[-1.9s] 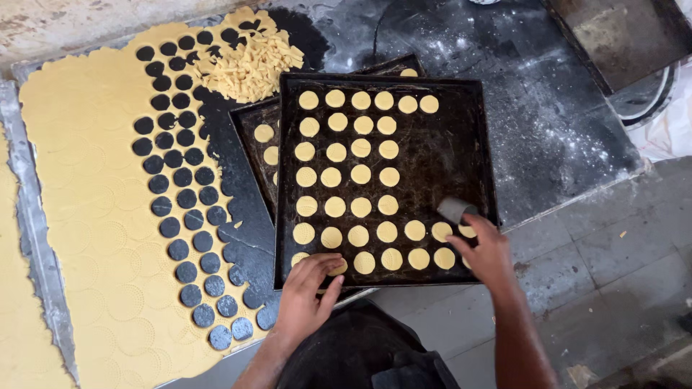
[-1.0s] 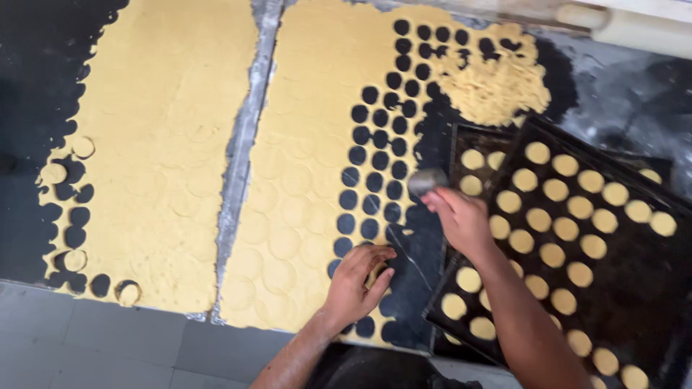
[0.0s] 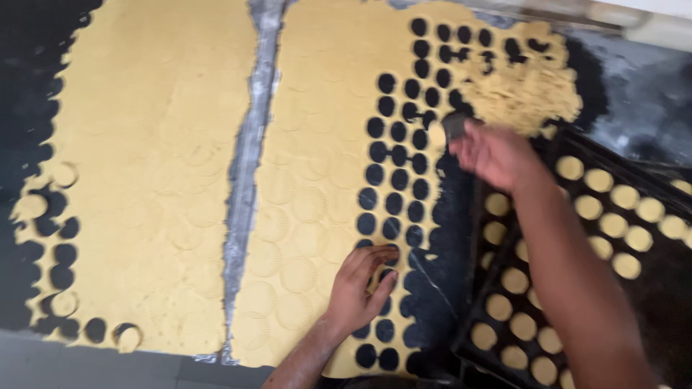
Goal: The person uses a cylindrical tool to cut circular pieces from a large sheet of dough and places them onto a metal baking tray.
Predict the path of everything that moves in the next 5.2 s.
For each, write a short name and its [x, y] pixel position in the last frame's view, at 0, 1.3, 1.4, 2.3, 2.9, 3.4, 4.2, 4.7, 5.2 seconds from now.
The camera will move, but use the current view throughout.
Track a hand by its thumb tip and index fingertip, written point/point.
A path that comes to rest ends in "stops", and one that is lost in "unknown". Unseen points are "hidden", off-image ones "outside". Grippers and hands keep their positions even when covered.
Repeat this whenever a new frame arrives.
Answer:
metal cylindrical cutter: [453, 129] [547, 239] [499, 204] [429, 70] [691, 317] [649, 281] [605, 263] [500, 192] [392, 17]
round dough piece: [437, 134] [639, 307] stops
round dough piece: hidden hidden hidden [414, 75] [675, 306] [646, 295] [658, 310] [667, 321] [667, 321]
left hand: [395, 273]/[394, 255] [453, 312]/[451, 293] [436, 303]/[434, 283] [380, 267]/[378, 249] [532, 305]/[539, 279] [543, 314]/[544, 291] [532, 309]/[534, 287] [443, 272]/[440, 248] [370, 180]/[367, 145]
right hand: [469, 123]/[458, 130] [537, 256]/[552, 251] [500, 222]/[508, 212] [442, 65]/[435, 72] [677, 335]/[678, 324] [643, 302]/[656, 293] [595, 287]/[615, 270] [508, 211]/[509, 201] [388, 26]/[395, 30]

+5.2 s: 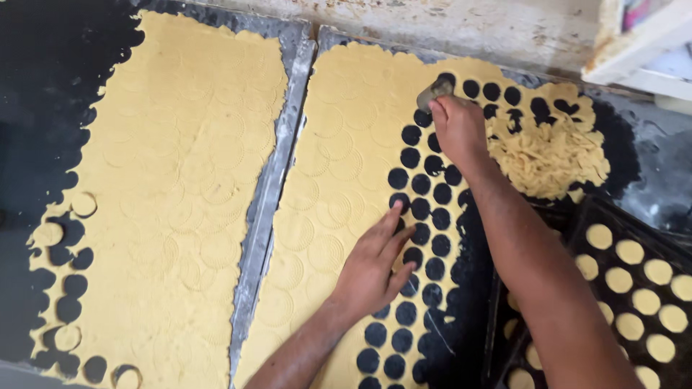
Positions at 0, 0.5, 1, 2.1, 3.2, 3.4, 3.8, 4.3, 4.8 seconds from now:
metal cylindrical cutter: [436, 95] [455, 115] [688, 388] [590, 307] [430, 64] [455, 81] [635, 304] outside [679, 299]
round dough piece: hidden [440, 121] [657, 374] outside stops
round dough piece: hidden hidden hidden hidden hidden [442, 82] [629, 299] [681, 326] outside
left hand: [411, 265]/[410, 229] [377, 293]/[364, 251] [545, 365]/[546, 337] [491, 383]/[477, 332] [392, 317]/[385, 297] [394, 325]/[389, 300] [499, 343]/[493, 310] outside/[600, 355] outside/[568, 365]
right hand: [431, 103]/[437, 107] [473, 110]/[465, 119] outside [585, 324]/[600, 324] [432, 56]/[435, 64] [473, 73]/[462, 80] [663, 325]/[643, 320] outside [660, 321]/[682, 305]

